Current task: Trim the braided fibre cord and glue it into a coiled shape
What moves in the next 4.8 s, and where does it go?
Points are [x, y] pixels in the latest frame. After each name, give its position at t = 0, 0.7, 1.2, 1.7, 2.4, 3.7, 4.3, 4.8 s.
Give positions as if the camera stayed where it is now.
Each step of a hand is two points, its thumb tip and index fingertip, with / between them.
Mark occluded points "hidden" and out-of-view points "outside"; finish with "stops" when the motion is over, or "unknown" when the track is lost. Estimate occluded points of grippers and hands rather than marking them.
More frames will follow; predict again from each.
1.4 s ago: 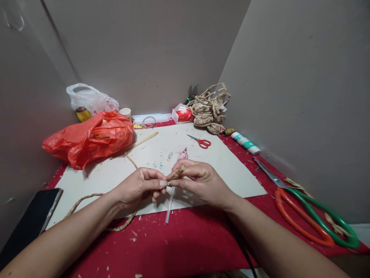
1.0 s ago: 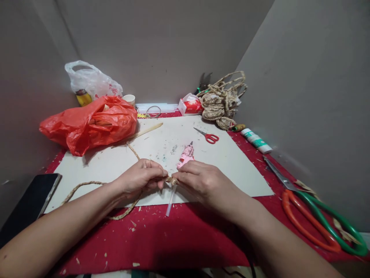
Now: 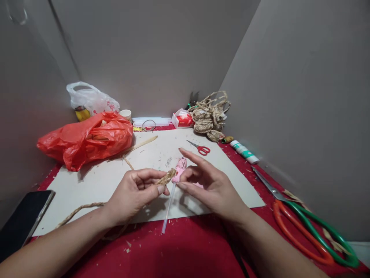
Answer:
braided tan fibre cord: [165, 180] [171, 188] [175, 192] [171, 183] [177, 201] [172, 193] [169, 183] [170, 180]
left hand: [169, 188]/[171, 178] [167, 198]/[178, 183] [175, 200]/[178, 195] [171, 190]/[170, 189] [177, 204]/[177, 209] [166, 198]/[172, 198] [168, 181]/[168, 191] [169, 184]/[167, 186]
right hand: [182, 181]/[179, 150] [174, 192]/[169, 177] [180, 194]/[177, 186] [190, 182]/[176, 169] [179, 192]/[191, 208] [171, 179]/[183, 205] [171, 181]/[165, 178] [176, 175]/[175, 176]

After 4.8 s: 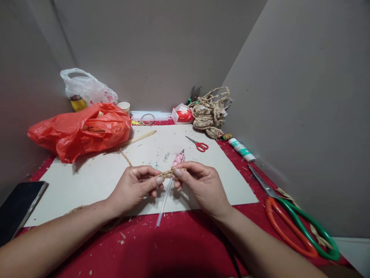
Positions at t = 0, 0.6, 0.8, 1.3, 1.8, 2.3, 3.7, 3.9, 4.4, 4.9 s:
braided tan fibre cord: [166, 175] [167, 181] [167, 178] [159, 169] [161, 179] [162, 181] [155, 179] [154, 176] [156, 174] [159, 178]
small red-handled scissors: [198, 144] [198, 144] [198, 144] [198, 144] [198, 144] [198, 144] [218, 139] [190, 160] [175, 185] [170, 186]
left hand: [166, 179]/[164, 181] [169, 186]/[170, 176] [168, 186]/[170, 176] [163, 176]/[156, 172] [163, 177]/[161, 164] [161, 175]/[160, 168] [155, 172]/[152, 168] [153, 169]/[150, 165] [154, 168]/[150, 162] [156, 171]/[151, 164]
right hand: [174, 170]/[172, 171] [167, 182]/[164, 180] [165, 181]/[164, 173] [154, 195]/[162, 198] [165, 191]/[173, 200] [164, 196]/[177, 204] [210, 142]/[211, 152] [184, 167]/[196, 174] [175, 197]/[192, 194] [172, 193]/[185, 197]

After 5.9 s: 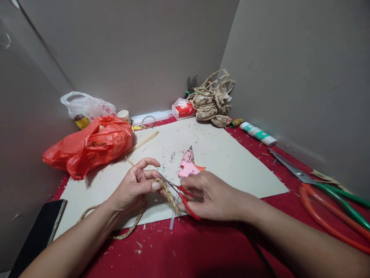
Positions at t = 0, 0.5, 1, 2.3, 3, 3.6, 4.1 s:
braided tan fibre cord: [165, 191] [162, 186] [159, 179] [159, 177] [177, 194] [179, 202] [180, 203]
small red-handled scissors: [180, 192] [188, 170] [185, 175] [208, 156] stops
left hand: [161, 184]/[158, 167] [158, 180]/[156, 166] [155, 174]/[153, 170] [155, 174]/[154, 168] [176, 195]/[174, 193] [182, 206]/[180, 192] [184, 207]/[176, 195]
right hand: [181, 203]/[195, 204] [184, 182]/[204, 189] [185, 184]/[203, 187] [210, 154]/[219, 157] [182, 193]/[181, 190] [179, 200]/[183, 201] [181, 200]/[186, 200]

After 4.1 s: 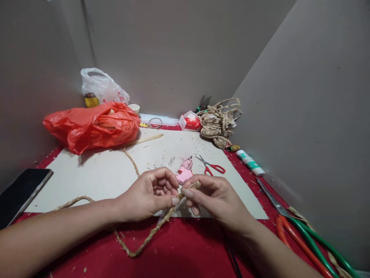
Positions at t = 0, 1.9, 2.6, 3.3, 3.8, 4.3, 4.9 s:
braided tan fibre cord: [180, 198] [157, 168] [159, 175] [159, 176] [159, 176] [158, 175] [156, 172]
pink hot glue gun: [186, 172] [196, 183] [191, 190] [194, 193] [195, 193] [195, 194] [194, 199]
left hand: [184, 201]/[177, 189] [156, 164]/[154, 160] [160, 166]/[153, 164] [160, 165]/[153, 163] [160, 164]/[153, 162] [159, 163]/[152, 161] [157, 160]/[150, 158]
right hand: [183, 194]/[185, 197] [184, 191]/[172, 170] [177, 198]/[170, 190] [179, 201]/[170, 194] [180, 198]/[171, 195] [180, 201]/[174, 202] [181, 204]/[174, 196]

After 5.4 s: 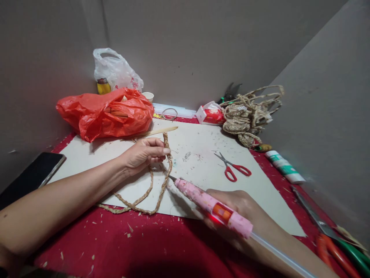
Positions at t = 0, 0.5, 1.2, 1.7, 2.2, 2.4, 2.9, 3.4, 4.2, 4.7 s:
braided tan fibre cord: [170, 165] [171, 162] [198, 195] [200, 208] [194, 208] [206, 191] [198, 194] [197, 204] [187, 198] [185, 197]
pink hot glue gun: [219, 185] [222, 171] [210, 170] stops
left hand: [171, 153]/[163, 149] [172, 151]/[165, 149] [198, 193]/[207, 193] [183, 192]/[208, 203] [182, 192]/[205, 193] [190, 189]/[194, 182] [201, 189]/[197, 188] [204, 195]/[200, 195] [195, 183]/[185, 182] [197, 186]/[186, 187]

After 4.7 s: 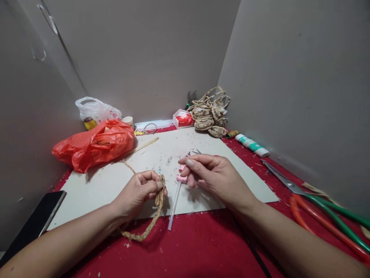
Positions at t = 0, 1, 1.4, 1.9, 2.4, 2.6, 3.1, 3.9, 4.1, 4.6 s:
braided tan fibre cord: [160, 196] [170, 191] [170, 192] [172, 193] [168, 196] [169, 197] [173, 194] [174, 189] [173, 191] [169, 180]
left hand: [167, 184]/[161, 188] [172, 199]/[169, 195] [170, 198]/[167, 196] [172, 199]/[172, 200] [180, 204]/[179, 208] [174, 205]/[177, 210] [171, 203]/[179, 208] [171, 190]/[168, 205] [170, 189]/[174, 205] [165, 182]/[162, 195]
right hand: [184, 160]/[178, 167] [176, 192]/[170, 149] [185, 186]/[171, 152] [177, 193]/[155, 175] [170, 187]/[155, 183] [169, 190]/[153, 185] [177, 198]/[157, 171] [179, 176]/[157, 175] [178, 180]/[157, 178] [171, 190]/[157, 172]

